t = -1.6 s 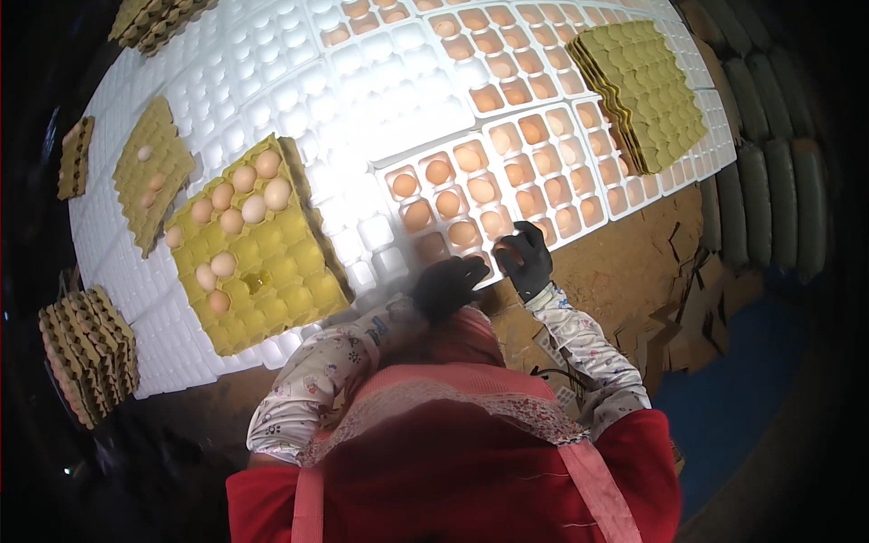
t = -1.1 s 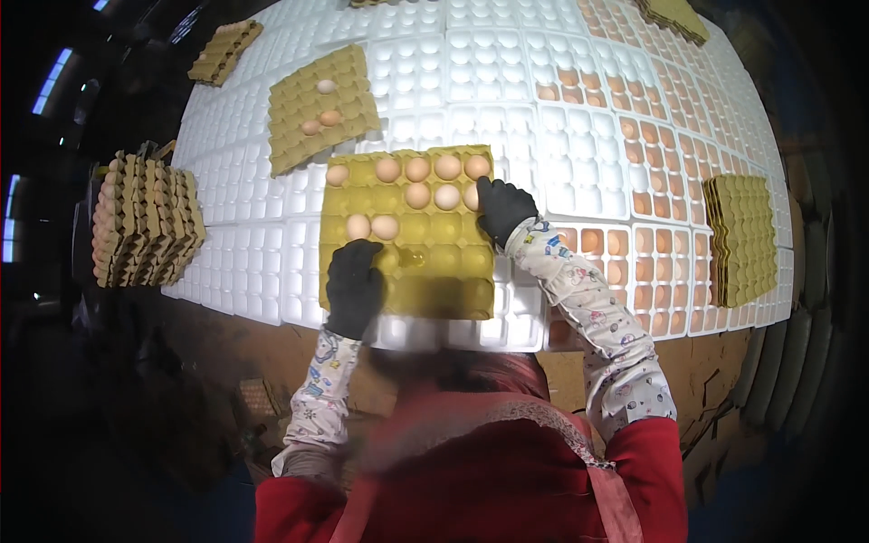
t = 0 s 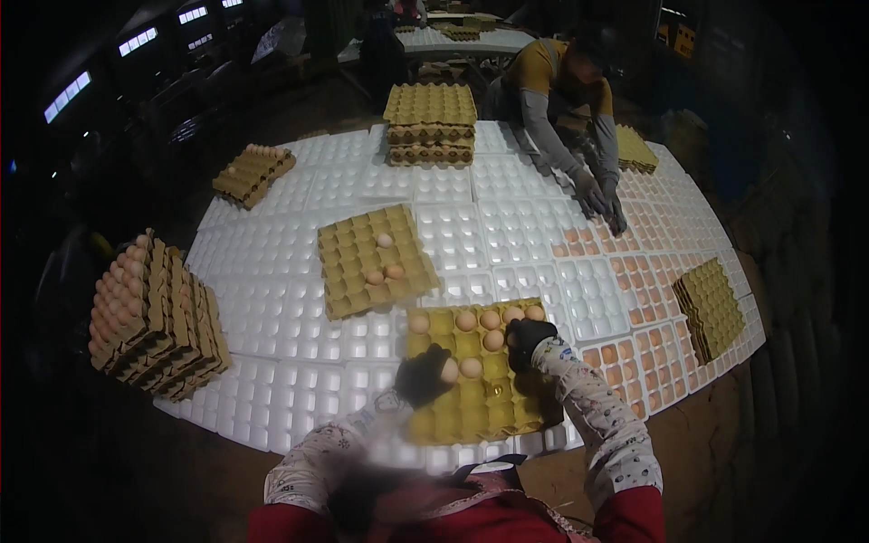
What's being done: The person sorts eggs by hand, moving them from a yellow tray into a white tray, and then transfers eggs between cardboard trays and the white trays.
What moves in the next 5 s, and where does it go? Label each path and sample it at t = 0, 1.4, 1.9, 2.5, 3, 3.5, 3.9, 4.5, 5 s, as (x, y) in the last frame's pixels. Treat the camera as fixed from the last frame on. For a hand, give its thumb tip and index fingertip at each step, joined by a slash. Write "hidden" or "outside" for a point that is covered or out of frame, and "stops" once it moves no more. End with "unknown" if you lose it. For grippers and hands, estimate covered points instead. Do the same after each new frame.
handful of brown eggs: (445, 369) (447, 332) (582, 318) (590, 334) (586, 315) stops
handful of brown eggs: (520, 323) (544, 330) (620, 313) (627, 316) hidden hidden hidden hidden hidden
handful of brown eggs: hidden hidden hidden hidden (464, 367) (451, 338) (465, 315) (481, 311) (529, 290)
handful of brown eggs: hidden hidden hidden hidden (524, 314) (540, 309) (522, 339) (507, 315) (609, 320)
left hand: (452, 383)/(446, 356) (434, 309)/(459, 315) (581, 328)/(581, 312) (592, 308)/(594, 304) (471, 371)/(468, 351) (463, 347)/(459, 334) (466, 326)/(466, 318) (483, 324)/(478, 305) (531, 304)/(528, 286)
right hand: (517, 349)/(516, 337) (535, 330)/(525, 322) (604, 327)/(605, 322) (606, 326)/(607, 324) (534, 323)/(533, 308) (531, 313)/(528, 298) (520, 350)/(520, 333) (507, 319)/(507, 306) (604, 321)/(600, 312)

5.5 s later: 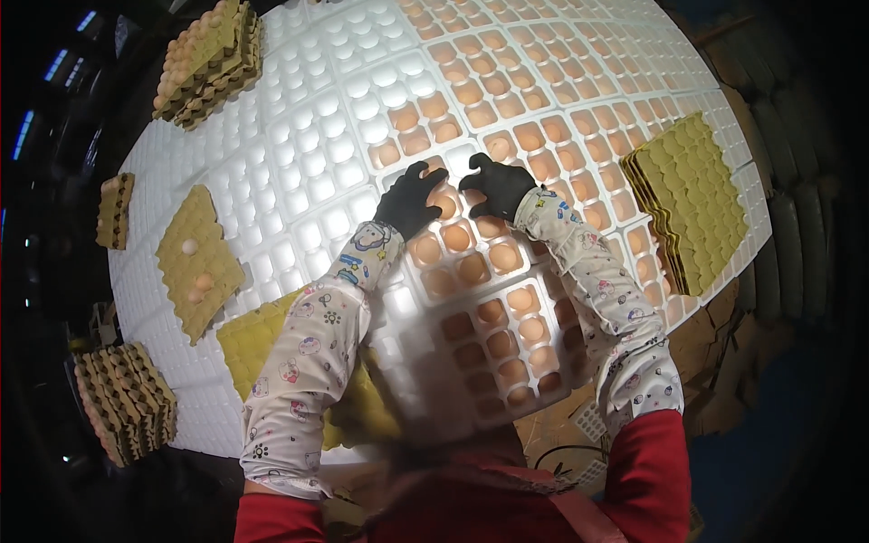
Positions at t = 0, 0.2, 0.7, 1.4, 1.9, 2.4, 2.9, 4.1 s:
yellow egg tray: (312, 369) (312, 369) (307, 372) (572, 271) (689, 185) (676, 194) (654, 280) (654, 280)
handful of brown eggs: (437, 201) (402, 223) hidden hidden hidden hidden hidden hidden
handful of brown eggs: (478, 193) (445, 172) hidden hidden hidden hidden hidden hidden
handful of brown eggs: hidden hidden hidden hidden hidden hidden (294, 440) (291, 419)
handful of brown eggs: hidden hidden hidden hidden hidden hidden (374, 398) (306, 394)
left hand: (436, 213)/(442, 176) (400, 240)/(397, 204) (270, 432)/(267, 425) (365, 440)/(355, 412) (387, 453)/(383, 438) (406, 482)/(412, 465) (310, 438)/(298, 428) (303, 407)/(289, 384)
right hand: (475, 212)/(464, 187) (441, 178)/(446, 161) (382, 411)/(380, 378) (642, 348)/(657, 323) (692, 239)/(703, 234) (701, 265)/(711, 262) (375, 394)/(367, 382) (309, 405)/(311, 395)

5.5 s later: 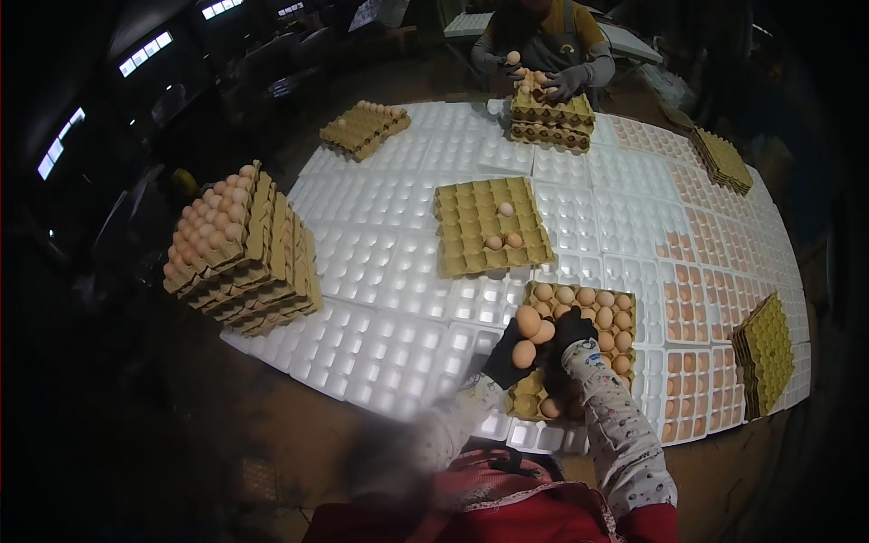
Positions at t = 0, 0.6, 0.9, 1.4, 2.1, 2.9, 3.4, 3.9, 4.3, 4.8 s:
handful of brown eggs: (531, 334) (537, 350) (613, 378) (631, 432) stops
handful of brown eggs: (563, 318) (587, 330) (656, 415) (646, 419) hidden hidden hidden hidden hidden hidden
handful of brown eggs: hidden hidden hidden hidden (588, 408) (580, 393) (600, 388) (599, 388) (597, 389) (573, 395)
handful of brown eggs: hidden hidden hidden hidden (620, 388) (642, 385) (645, 385) (633, 387) (641, 367) (639, 364)
left hand: (537, 343)/(540, 321) (507, 331)/(547, 330) (615, 367)/(624, 373) (629, 432)/(642, 422) (593, 421)/(598, 404) (589, 392)/(588, 382) (606, 394)/(605, 375) (593, 389)/(600, 378) (603, 394)/(599, 378) (571, 385)/(574, 372)
right hand: (539, 337)/(551, 308) (580, 337)/(588, 310) (664, 412)/(653, 402) (643, 433)/(647, 414) (627, 396)/(625, 382) (649, 381)/(653, 374) (650, 376)/(651, 367) (637, 393)/(640, 379) (637, 376)/(641, 356) (640, 373)/(643, 355)

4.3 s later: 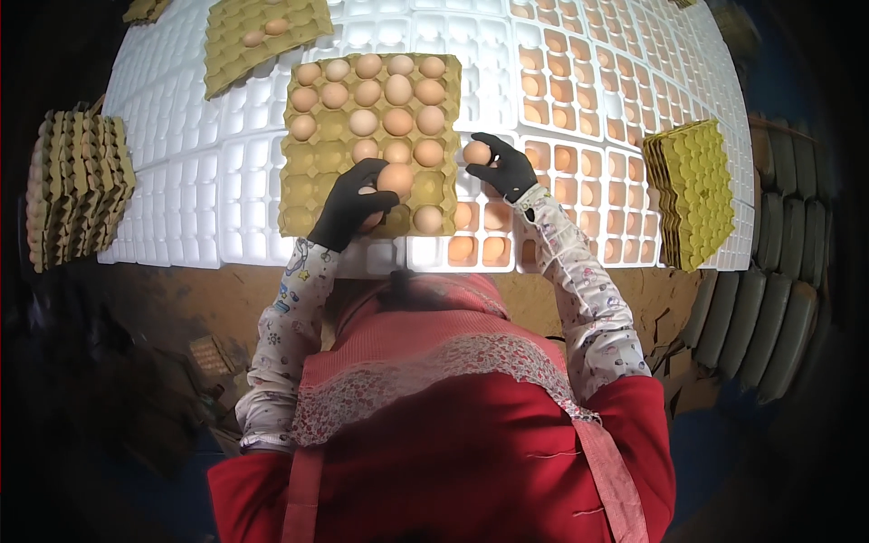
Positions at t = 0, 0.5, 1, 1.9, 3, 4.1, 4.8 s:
handful of brown eggs: (386, 190) (335, 205) (311, 208) (328, 219) (322, 205) (317, 207) (448, 50)
handful of brown eggs: (477, 153) (468, 150) (459, 146) hidden hidden hidden hidden
pale brown egg: hidden hidden (450, 178) (324, 1) (301, 12) stops
handful of brown eggs: hidden hidden hidden hidden (348, 86) (348, 64) (518, 82)
left hand: (391, 197)/(392, 173) (319, 195)/(341, 170) (316, 200)/(316, 182) (338, 230)/(322, 196) (289, 178)/(315, 170) (301, 197)/(327, 190) (463, 55)/(460, 48)
right hand: (471, 167)/(479, 138) (473, 163)/(473, 137) (449, 186)/(450, 172) (313, 19)/outside (344, 116)/(355, 86) (340, 68)/(353, 54) (520, 73)/(514, 69)

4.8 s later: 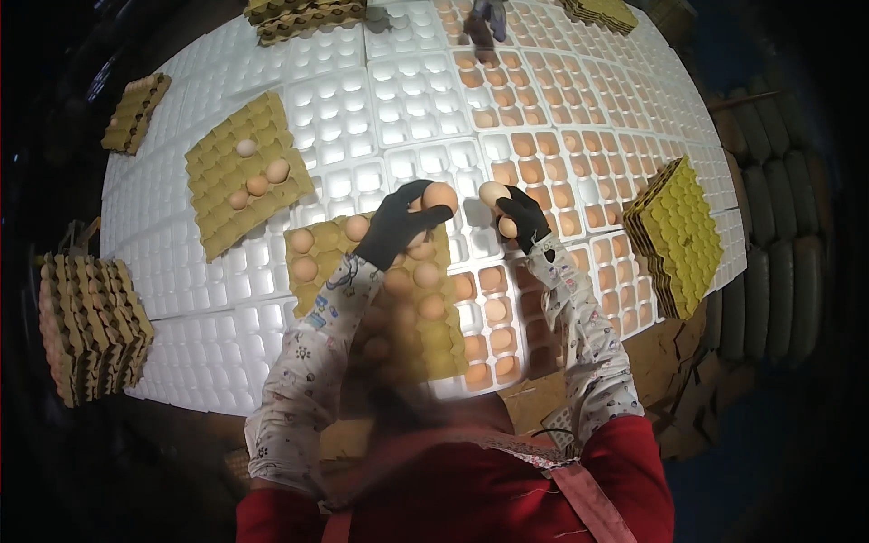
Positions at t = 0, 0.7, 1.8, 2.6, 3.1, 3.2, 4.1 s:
handful of brown eggs: (432, 208) (415, 192) hidden hidden hidden hidden hidden
handful of brown eggs: (500, 206) (498, 139) hidden hidden hidden hidden hidden
handful of brown eggs: hidden hidden (337, 249) (329, 274) (356, 248) (360, 250) (409, 134)
handful of brown eggs: hidden hidden (421, 233) (441, 198) (390, 218) (429, 200) (493, 101)
left hand: (448, 214)/(442, 199) (416, 191)/(415, 175) (351, 256)/(345, 247) (335, 276)/(330, 250) (363, 263)/(357, 247) (378, 261)/(373, 239) (401, 152)/(399, 135)
right hand: (501, 200)/(493, 192) (485, 146)/(492, 134) (432, 256)/(431, 239) (426, 213)/(423, 180) (393, 228)/(393, 211) (417, 185)/(405, 194) (469, 95)/(473, 91)

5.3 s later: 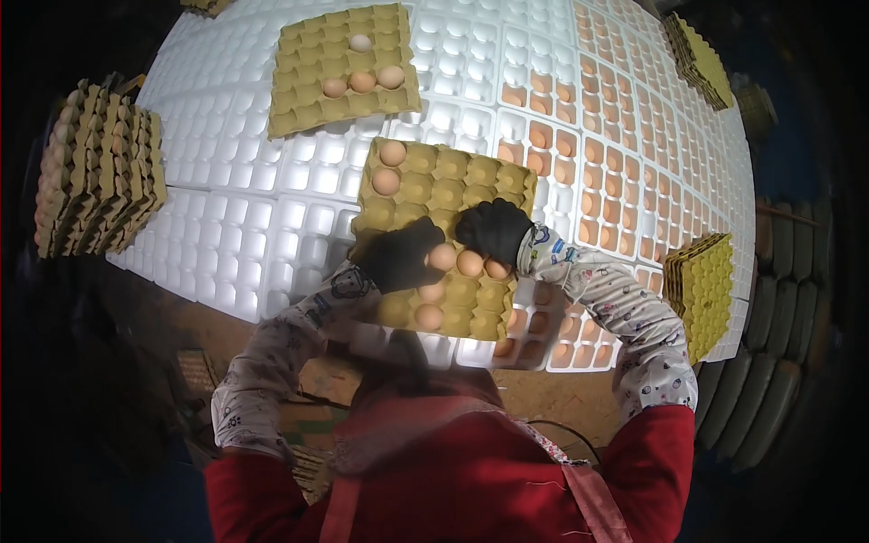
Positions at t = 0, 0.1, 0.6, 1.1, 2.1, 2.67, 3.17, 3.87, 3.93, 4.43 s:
handful of brown eggs: (437, 257) (420, 239) (382, 167) (440, 187) (471, 122) (442, 114) (442, 114) hidden hidden hidden
handful of brown eggs: (470, 231) (468, 225) (493, 262) (553, 262) (649, 221) hidden hidden hidden hidden hidden
brown egg: hidden hidden hidden hidden hidden hidden (418, 326) (370, 236) (379, 233) (384, 137)
handful of brown eggs: hidden hidden hidden hidden hidden hidden (429, 285) (393, 151) (391, 149) (475, 103)
left hand: (432, 260)/(437, 239) (419, 245)/(422, 219) (373, 193)/(382, 169) (412, 152)/(448, 168) (466, 112)/(461, 96) (430, 317)/(427, 304) (424, 338)/(423, 318) (394, 253)/(376, 239) (399, 248)/(382, 240) (399, 140)/(392, 126)
right hand: (466, 240)/(465, 231) (469, 235)/(467, 227) (497, 280)/(497, 256) (556, 258)/(537, 242) (635, 210)/(642, 207) (452, 268)/(464, 256) (431, 290)/(438, 275) (400, 156)/(405, 137) (393, 155)/(401, 137) (470, 94)/(469, 90)

